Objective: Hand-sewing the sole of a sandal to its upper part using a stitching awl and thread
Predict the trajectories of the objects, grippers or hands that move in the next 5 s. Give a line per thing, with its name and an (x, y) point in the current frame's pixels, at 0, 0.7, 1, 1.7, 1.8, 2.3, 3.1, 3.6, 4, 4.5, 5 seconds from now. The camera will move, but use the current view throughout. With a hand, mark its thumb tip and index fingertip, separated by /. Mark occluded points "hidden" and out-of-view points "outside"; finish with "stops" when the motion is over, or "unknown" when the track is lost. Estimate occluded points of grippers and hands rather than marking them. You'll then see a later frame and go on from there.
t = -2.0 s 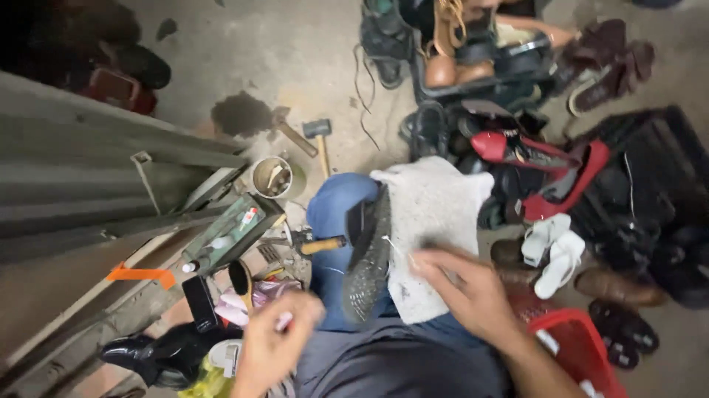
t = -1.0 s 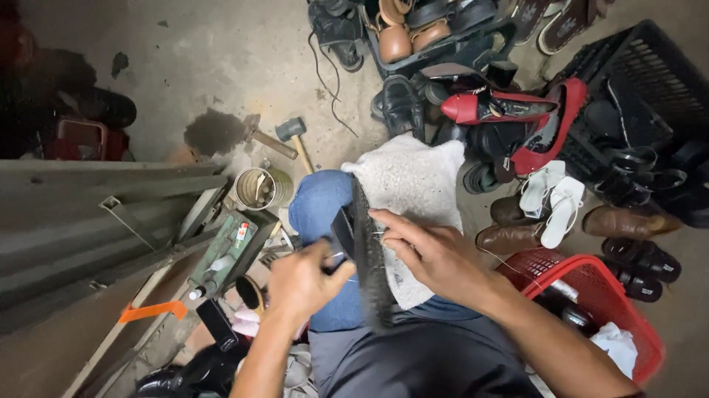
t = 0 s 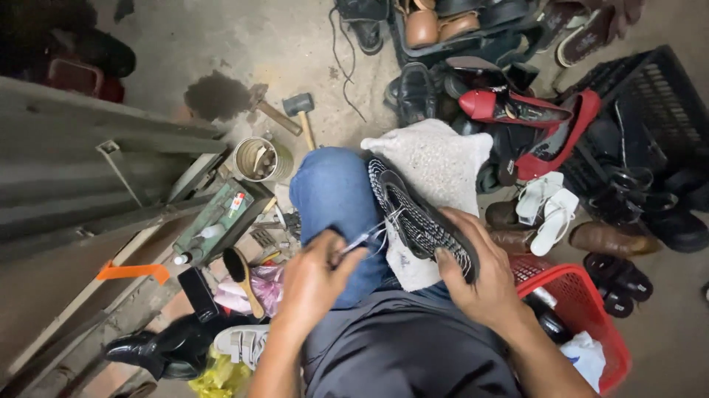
black sandal with white stitching: (421, 221) (415, 222) (413, 223) (425, 216) (424, 215) (368, 226) (375, 226) (400, 222) (403, 221) (438, 214) (440, 208)
stitching awl: (350, 247) (374, 259) (375, 265) (382, 232) (380, 230) (368, 237) (349, 249) (384, 256) (388, 258) (377, 247) (407, 220)
white thread: (387, 224) (395, 225) (389, 222) (399, 214) (396, 213) (322, 228) (362, 238) (343, 241) (342, 239) (325, 238) (325, 238)
left hand: (370, 254)/(344, 256) (395, 256)/(398, 256) (392, 256)/(386, 270) (391, 225)/(396, 217) (387, 227)/(390, 223) (228, 272)/(237, 271) (364, 247)/(364, 231) (392, 253)/(397, 234) (398, 250)/(398, 252) (390, 241)/(402, 226) (399, 244)/(411, 217)
right hand: (442, 252)/(442, 213) (432, 250)/(426, 231) (430, 252)/(423, 229) (452, 241)/(444, 228) (449, 239)/(442, 228) (418, 283)/(428, 229) (403, 258)/(417, 274) (433, 301)/(431, 235) (439, 300)/(466, 291) (463, 235)/(471, 235) (470, 223)/(468, 232)

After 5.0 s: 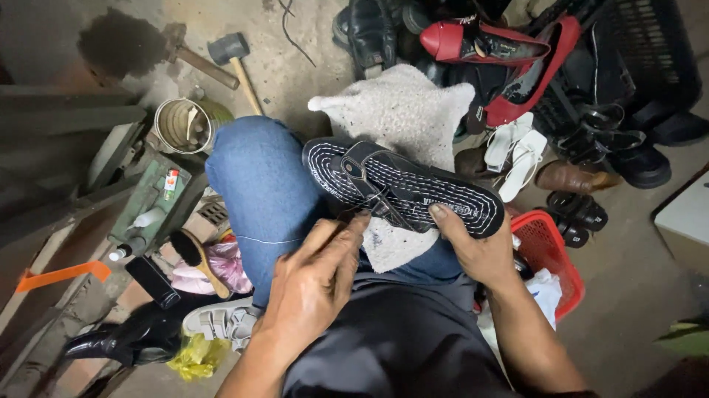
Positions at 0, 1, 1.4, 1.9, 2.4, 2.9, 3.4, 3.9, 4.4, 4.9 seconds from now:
black sandal with white stitching: (401, 188) (366, 199) (323, 221) (329, 225) (341, 226) (314, 230) (356, 213) (368, 222) (366, 221) (374, 216)
stitching awl: (361, 216) (342, 212) (295, 223) (289, 231) (304, 230) (237, 251) (333, 237) (324, 242) (336, 275) (320, 245)
white thread: (269, 240) (319, 220) (336, 213) (348, 214) (347, 214) (331, 216) (337, 220) (346, 210) stops
left hand: (353, 246)/(365, 213) (330, 238)/(354, 210) (299, 229)/(299, 226) (301, 229)/(299, 228) (325, 229)/(311, 233) (266, 256)/(241, 253) (368, 260)/(315, 245) (343, 236)/(332, 221) (352, 267)/(343, 286) (322, 232)/(321, 239)
right hand: (436, 204)/(434, 214) (382, 242)/(382, 209) (396, 261)/(393, 216) (377, 232)/(377, 229) (363, 219)/(344, 201) (370, 228)/(360, 205) (429, 314)/(420, 277) (390, 250)/(384, 213) (385, 247)/(380, 217) (392, 246)/(400, 235)

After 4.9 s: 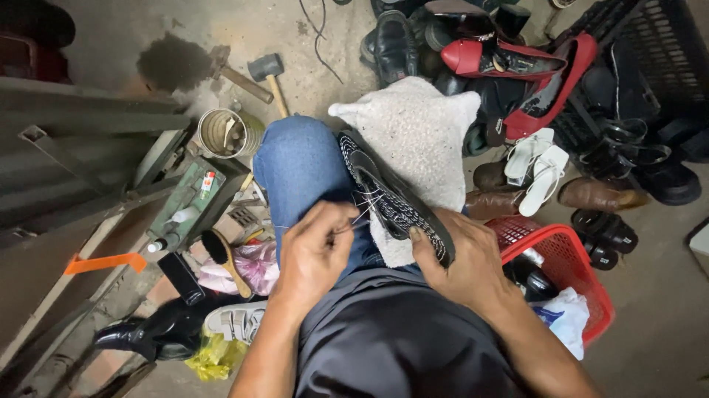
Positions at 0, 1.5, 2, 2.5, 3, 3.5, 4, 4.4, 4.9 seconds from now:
black sandal with white stitching: (397, 199) (383, 198) (389, 201) (395, 198) (358, 209) (358, 209) (357, 209) (379, 205) (401, 203)
stitching awl: (346, 227) (317, 248) (359, 233) (352, 225) (332, 238) (313, 250) (341, 257) (364, 259) (382, 249)
white thread: (369, 201) (362, 201) (365, 202) (364, 202) (315, 225) (376, 206) (307, 238) (319, 237) (309, 239)
left hand: (348, 216)/(347, 221) (336, 238)/(343, 234) (366, 249)/(366, 251) (352, 213)/(354, 216) (246, 278)/(254, 268) (330, 243)/(316, 204) (359, 245)/(367, 228) (375, 246)/(387, 226) (391, 237)/(404, 218)
right hand: (413, 232)/(420, 225) (403, 232)/(412, 227) (409, 232)/(418, 233) (416, 229)/(424, 233) (417, 287)/(445, 245) (410, 209)/(419, 176) (442, 270)/(433, 253) (426, 295)/(445, 260) (415, 276)/(435, 234)

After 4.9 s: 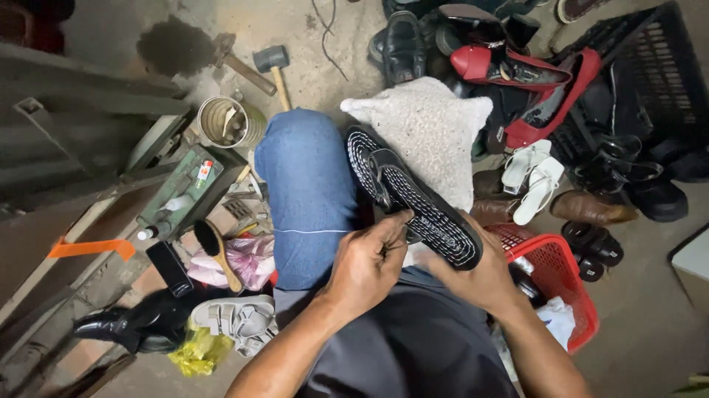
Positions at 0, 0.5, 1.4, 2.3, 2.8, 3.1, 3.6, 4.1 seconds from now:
black sandal with white stitching: (412, 199) (442, 168) (449, 168) (363, 186) (361, 194) (366, 192) (343, 198) (388, 190)
stitching awl: (388, 245) (401, 187) (414, 193) (323, 194) (326, 207) (331, 205) (257, 226) (362, 215)
white thread: (314, 231) (299, 224) (299, 224) (367, 190) (373, 192) (374, 191) (357, 204) (368, 197)
left hand: (398, 234)/(411, 215) (377, 223)/(384, 191) (385, 224)/(415, 192) (337, 203)/(341, 192) (342, 206)/(344, 192) (348, 209)/(353, 191) (306, 235)/(261, 229) (400, 239)/(348, 214)
right hand: (417, 274)/(439, 233) (460, 194)/(470, 231) (459, 200)/(458, 215) (413, 247)/(408, 200) (404, 220)/(399, 216) (396, 193)/(382, 178) (402, 203)/(391, 191) (421, 270)/(428, 212)

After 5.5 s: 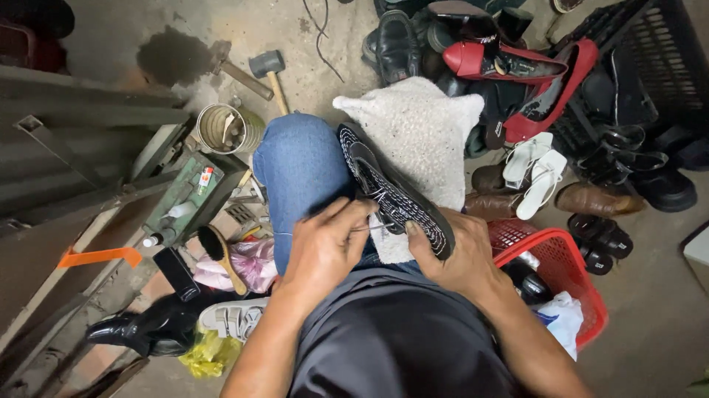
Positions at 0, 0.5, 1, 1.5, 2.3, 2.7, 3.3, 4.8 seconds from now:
black sandal with white stitching: (395, 192) (393, 194) (391, 191) (354, 203) (371, 196) (387, 196) (421, 185) (424, 180)
stitching awl: (363, 228) (363, 218) (346, 230) (223, 248) (346, 256) (362, 248) (373, 238) (404, 195)
white thread: (374, 199) (376, 199) (369, 197) (299, 218) (303, 228) (309, 230) (296, 226) (296, 226)
left hand: (365, 215)/(371, 213) (367, 206)/(374, 201) (361, 224)/(367, 223) (246, 245)/(242, 254) (367, 239)/(375, 224) (380, 233)/(391, 216) (393, 222)/(407, 205) (388, 219)/(404, 192)
right hand: (413, 222)/(428, 245) (407, 225)/(426, 241) (405, 221)/(423, 237) (465, 232)/(482, 249) (431, 263)/(419, 240) (416, 276)/(443, 252) (436, 207)/(441, 207) (444, 205)/(444, 212)

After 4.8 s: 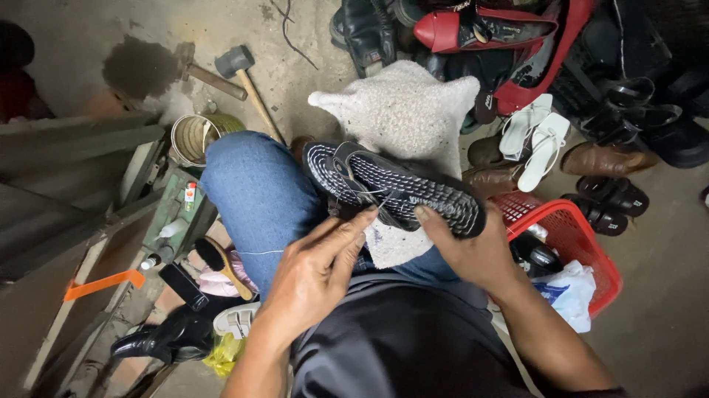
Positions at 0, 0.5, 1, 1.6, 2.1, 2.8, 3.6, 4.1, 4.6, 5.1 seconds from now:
black sandal with white stitching: (393, 189) (353, 207) (310, 229) (323, 229) (320, 231) (324, 222) (344, 219) (361, 207) (353, 216) (328, 227)
stitching awl: (370, 212) (338, 219) (284, 243) (289, 251) (294, 246) (287, 256) (313, 261) (312, 245) (246, 288) (232, 274)
white thread: (261, 252) (305, 234) (347, 216) (339, 224) (341, 236) (302, 245) (333, 224) (332, 217) (318, 236) (304, 241)
left hand: (355, 241)/(370, 209) (324, 239)/(350, 216) (285, 243)/(304, 238) (303, 237)/(308, 246) (318, 249)/(305, 242) (311, 260)/(291, 271) (331, 259)/(333, 278) (323, 232)/(319, 243) (266, 297)/(274, 304) (244, 261)/(240, 246)
right hand: (419, 212)/(421, 218) (363, 241)/(373, 218) (411, 220)/(422, 218) (364, 258)/(347, 258) (345, 248)/(321, 221) (381, 274)/(361, 287) (351, 263)/(346, 218) (370, 245)/(388, 240) (359, 266)/(375, 235) (411, 210)/(425, 179)

